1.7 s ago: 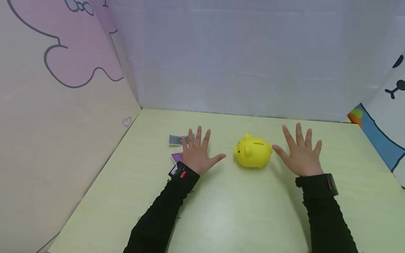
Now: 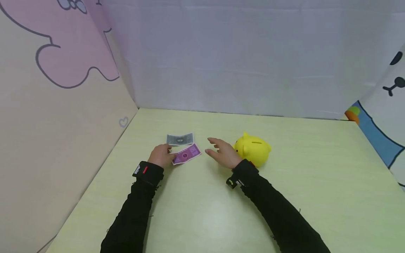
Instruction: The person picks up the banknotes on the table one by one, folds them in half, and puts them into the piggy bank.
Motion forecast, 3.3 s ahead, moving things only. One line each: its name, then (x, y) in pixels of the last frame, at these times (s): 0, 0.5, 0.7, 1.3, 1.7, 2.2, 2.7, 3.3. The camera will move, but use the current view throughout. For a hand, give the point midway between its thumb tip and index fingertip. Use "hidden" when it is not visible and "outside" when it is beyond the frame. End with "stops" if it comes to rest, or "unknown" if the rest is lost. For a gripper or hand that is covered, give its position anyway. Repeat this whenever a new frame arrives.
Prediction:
purple banknote: (185, 155) (185, 157) (186, 158) (193, 156) (195, 152) (215, 144) (226, 138) (226, 136)
left hand: (173, 152) (173, 151) (175, 152) (182, 148) (185, 143) (195, 136) (207, 135) (210, 132)
right hand: (207, 145) (201, 149) (201, 150) (205, 148) (210, 146) (228, 142) (243, 138) (244, 135)

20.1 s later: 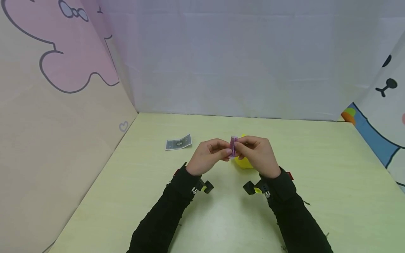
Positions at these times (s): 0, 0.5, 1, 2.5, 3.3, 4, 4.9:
purple banknote: (234, 147) (232, 147) (232, 147) (232, 146) (236, 143) (258, 135) (259, 139)
left hand: (231, 150) (230, 150) (230, 151) (230, 149) (232, 148) (240, 147) (244, 147)
right hand: (232, 145) (233, 143) (231, 141) (230, 146) (234, 143) (256, 134) (258, 138)

